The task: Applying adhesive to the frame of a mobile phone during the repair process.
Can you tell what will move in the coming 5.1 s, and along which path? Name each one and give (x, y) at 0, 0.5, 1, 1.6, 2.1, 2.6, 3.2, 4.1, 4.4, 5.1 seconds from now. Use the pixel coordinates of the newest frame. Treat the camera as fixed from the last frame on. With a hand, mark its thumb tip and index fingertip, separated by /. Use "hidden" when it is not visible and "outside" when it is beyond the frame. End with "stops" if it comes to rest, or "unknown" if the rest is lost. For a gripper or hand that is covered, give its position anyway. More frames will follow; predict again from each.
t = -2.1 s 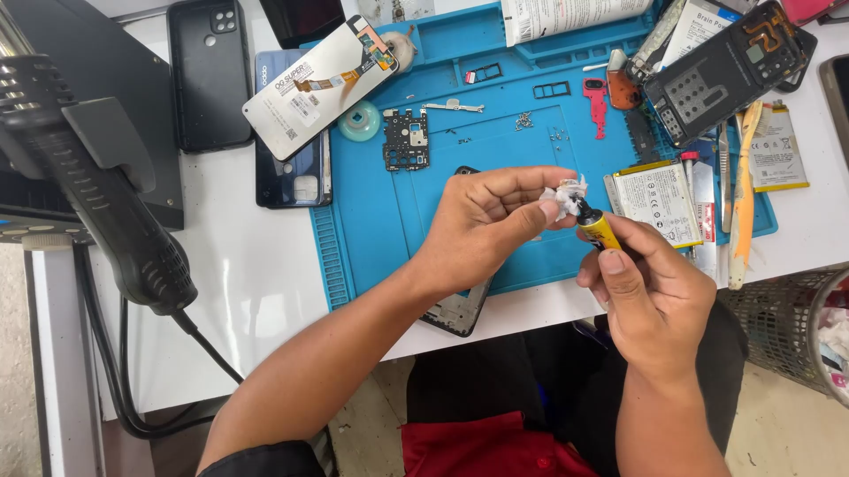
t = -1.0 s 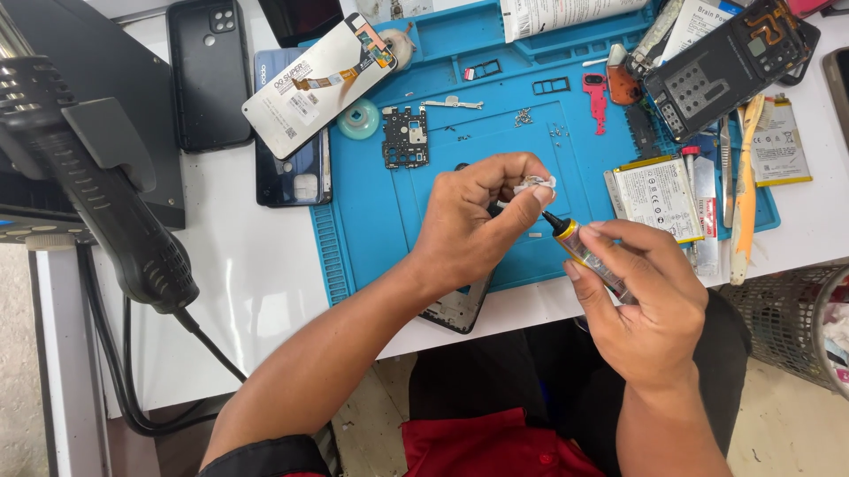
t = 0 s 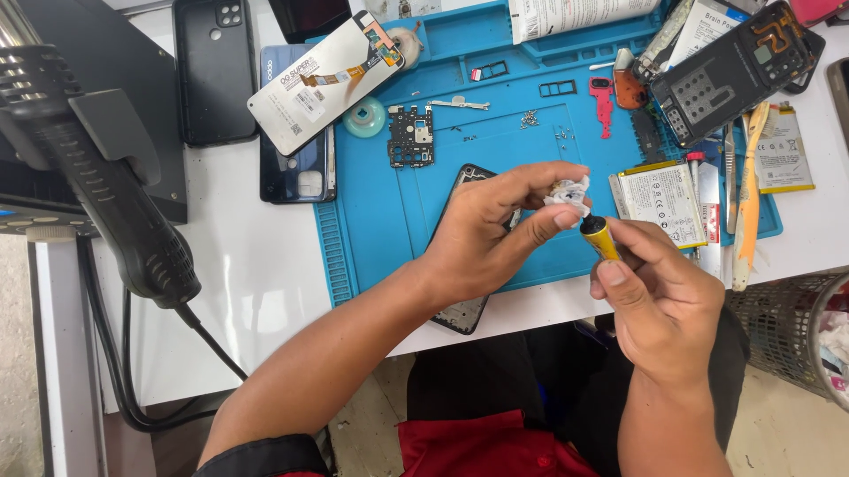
yellow T-7000 glue tube: (606, 246) (593, 260) (599, 261) (601, 242) (596, 246) (600, 250) (608, 239) (606, 257) (596, 263) (600, 248)
crumpled white tissue: (568, 195) (559, 204) (564, 201) (571, 197) (581, 205) (579, 215) (580, 203) (571, 227) (558, 230) (568, 217)
left hand: (572, 218)/(585, 173) (558, 220)/(564, 210) (526, 164)/(523, 185) (560, 200)/(573, 172) (568, 216)/(574, 199) (566, 221)/(578, 209) (563, 214)/(587, 180) (566, 223)/(582, 220) (559, 229)/(574, 231) (561, 221)/(578, 192)
right hand: (608, 268)/(615, 221) (581, 267)/(595, 235) (581, 264)/(600, 238) (609, 264)/(608, 222) (584, 262)/(608, 226) (607, 273)/(606, 228) (618, 265)/(615, 219) (595, 268)/(610, 238) (586, 276)/(601, 241) (610, 270)/(607, 225)

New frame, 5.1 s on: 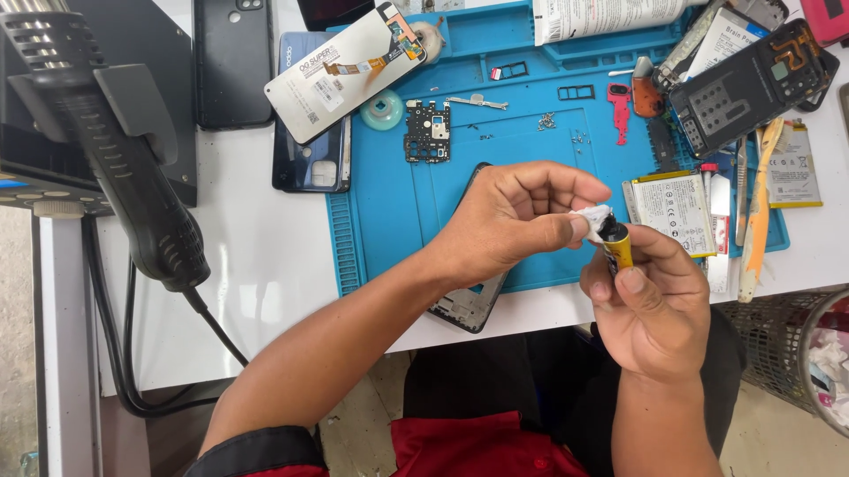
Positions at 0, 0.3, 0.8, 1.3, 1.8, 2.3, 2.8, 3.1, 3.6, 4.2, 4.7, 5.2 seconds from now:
yellow T-7000 glue tube: (620, 253) (624, 245) (613, 252) (620, 243) (624, 239) (620, 248) (609, 263) (600, 257) (614, 251) (626, 242) (624, 250) (602, 257)
crumpled white tissue: (593, 220) (604, 201) (578, 197) (563, 179) (593, 193) (591, 189) (590, 204) (574, 193) (571, 175) (594, 183) (611, 202) (601, 203)
left hand: (586, 224)/(605, 196) (597, 220)/(605, 194) (584, 203)/(549, 166) (565, 180)/(528, 157) (591, 209)/(594, 169) (586, 204)/(597, 179) (591, 220)/(587, 204) (582, 205)/(565, 209) (574, 181)/(566, 207) (586, 207)/(593, 169) (582, 213)/(611, 191) (590, 212)/(588, 209)
right hand: (629, 276)/(627, 231) (608, 257)/(638, 225) (594, 253)/(612, 229) (609, 255)/(634, 224) (623, 262)/(640, 221) (602, 252)/(628, 228) (593, 265)/(614, 242) (587, 255)/(605, 237) (604, 257)/(623, 229) (611, 257)/(647, 226) (609, 259)/(640, 237) (586, 268)/(615, 241)

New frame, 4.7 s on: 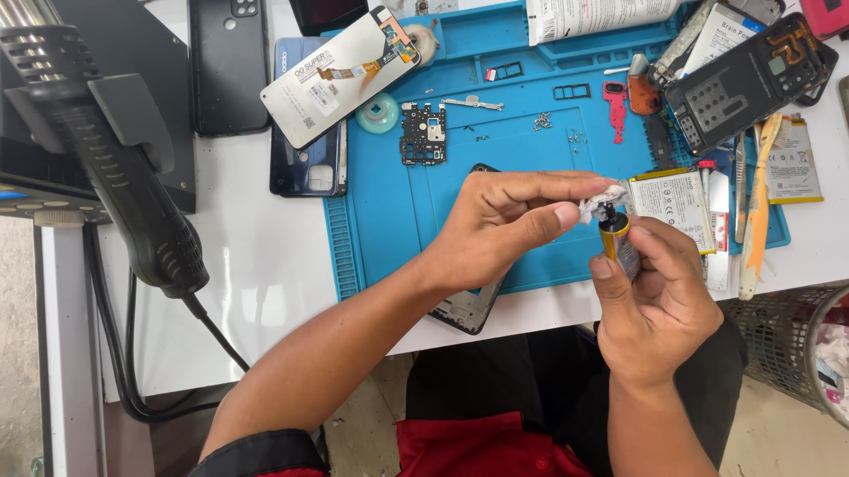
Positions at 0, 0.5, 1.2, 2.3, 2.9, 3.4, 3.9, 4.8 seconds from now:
yellow T-7000 glue tube: (620, 248) (597, 255) (582, 255) (604, 249) (817, 276) outside (818, 286) (788, 257)
crumpled white tissue: (602, 200) (592, 201) (576, 206) (568, 193) (566, 204) hidden hidden hidden
left hand: (574, 212)/(602, 188) (581, 211)/(579, 207) (563, 203)/(564, 201) (555, 184)/(581, 163) (565, 191)/(578, 191) (348, 94)/(396, 139) (172, 17)/(196, 63) (510, 270)/(445, 241)
right hand: (604, 257)/(635, 234) (581, 266)/(610, 238) (583, 281)/(593, 236) (628, 251)/(597, 237) (840, 297)/(818, 252) outside (846, 298)/(822, 250) (805, 291)/(818, 266)

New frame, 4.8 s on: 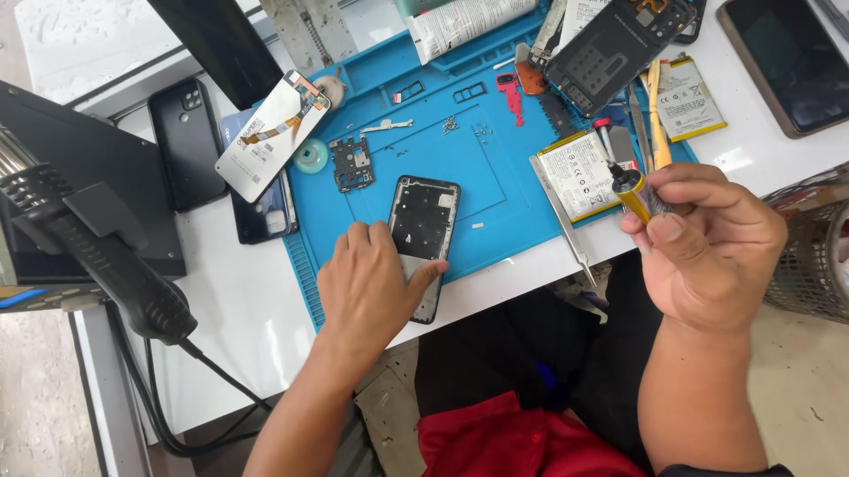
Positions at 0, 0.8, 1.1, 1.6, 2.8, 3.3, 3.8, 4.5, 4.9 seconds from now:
yellow T-7000 glue tube: (639, 197) (732, 179) (699, 177) (509, 252) (469, 262) (470, 250) (488, 263) (461, 253) (463, 249)
black and silver phone frame: (418, 248) (410, 171) (386, 167) (421, 190) (444, 209) (441, 212) (442, 218) (451, 223) (453, 220)
left hand: (446, 264)/(384, 252) (391, 152)/(394, 140) (369, 165)/(411, 136) (380, 170)/(446, 176) (404, 186)/(439, 206) (400, 188)/(438, 209) (396, 184)/(438, 210) (415, 194)/(439, 227) (418, 194)/(434, 230)
right hand: (657, 223)/(667, 199) (751, 176)/(712, 168) (694, 204)/(717, 168) (493, 263)/(521, 238) (446, 253)/(468, 244) (457, 248)/(482, 236) (473, 257)/(499, 243) (444, 246)/(458, 237) (447, 244)/(460, 239)

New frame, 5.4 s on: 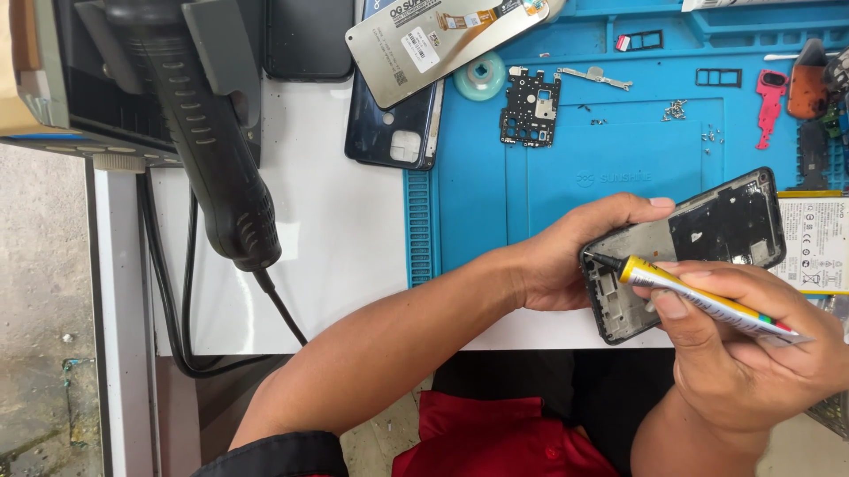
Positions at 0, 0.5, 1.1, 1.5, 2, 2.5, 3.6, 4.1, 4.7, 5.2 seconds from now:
yellow T-7000 glue tube: (696, 297) (700, 297) (700, 293) (702, 290) (704, 286) (706, 282) hidden hidden hidden outside
left hand: (667, 205)/(653, 265) (666, 205)/(655, 264) (667, 202)/(652, 265) (666, 202)/(659, 266) (664, 200)/(657, 263) (662, 197)/(654, 258) (671, 187)/(733, 231) (684, 190)/(738, 231) (681, 192)/(739, 230) (676, 199)/(738, 233)
right hand: (662, 276)/(689, 278) (664, 278)/(686, 275) (671, 273)/(689, 268) (674, 271)/(687, 269) stops

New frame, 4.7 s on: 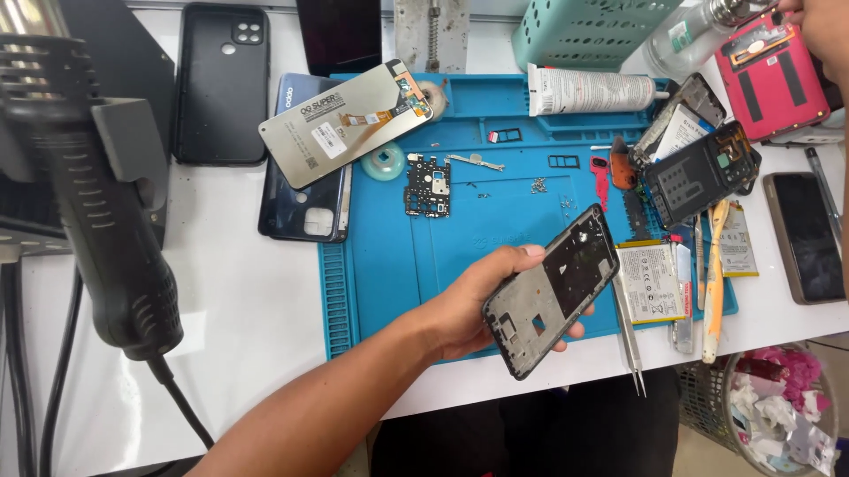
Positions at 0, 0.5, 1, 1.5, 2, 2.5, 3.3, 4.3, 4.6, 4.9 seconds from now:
right hand: (803, 8)/(781, 8) outside outside outside outside outside outside outside outside outside

